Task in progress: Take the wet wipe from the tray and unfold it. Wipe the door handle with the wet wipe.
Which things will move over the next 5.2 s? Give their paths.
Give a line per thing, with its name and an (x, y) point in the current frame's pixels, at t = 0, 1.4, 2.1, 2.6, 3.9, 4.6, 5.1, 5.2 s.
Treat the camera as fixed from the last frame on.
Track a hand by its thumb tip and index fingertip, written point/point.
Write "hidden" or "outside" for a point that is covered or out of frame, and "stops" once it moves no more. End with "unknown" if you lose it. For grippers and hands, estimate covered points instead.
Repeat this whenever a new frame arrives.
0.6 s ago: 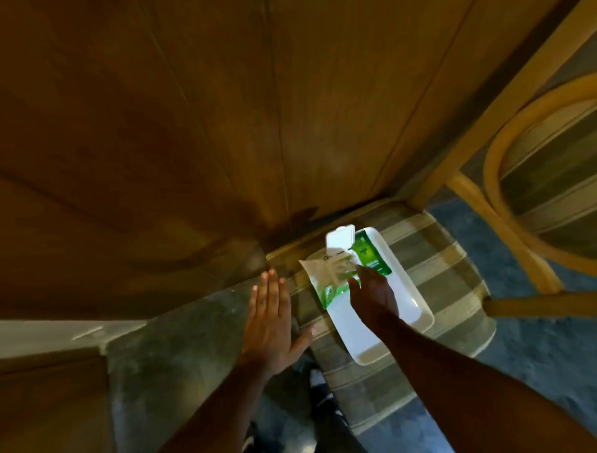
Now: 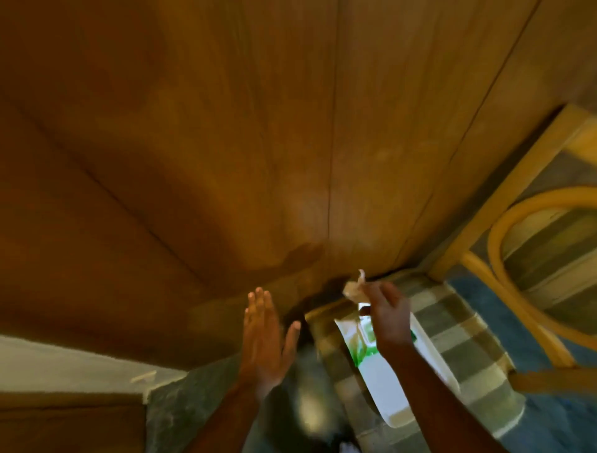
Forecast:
white wet wipe: (355, 289) outside outside outside outside outside outside outside
left hand: (297, 321)/(266, 292) outside outside outside unknown
right hand: (364, 283)/(361, 290) outside outside/(10, 28) (25, 135)/(38, 112) unknown

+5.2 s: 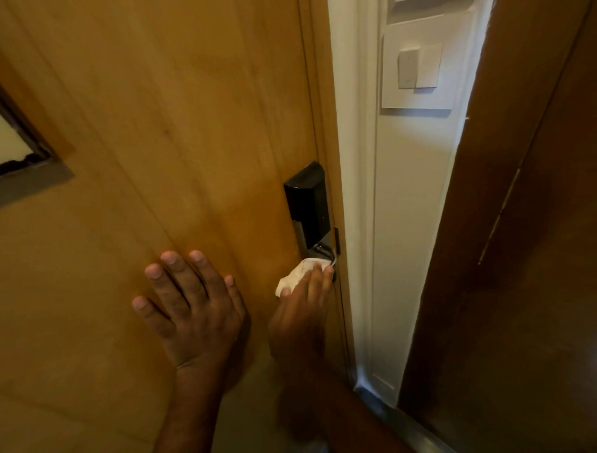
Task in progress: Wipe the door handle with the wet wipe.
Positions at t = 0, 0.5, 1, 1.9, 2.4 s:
white wet wipe: (302, 274) (313, 271) (326, 291) (322, 285) (462, 285)
left hand: (223, 275)/(182, 251) (225, 274)/(184, 250) (227, 275)/(184, 251) (226, 276)/(186, 252) (360, 295)/(331, 256)
right hand: (282, 290)/(303, 274) (319, 269)/(325, 268) (333, 279)/(329, 273) (318, 296)/(325, 272) (472, 291)/(461, 283)

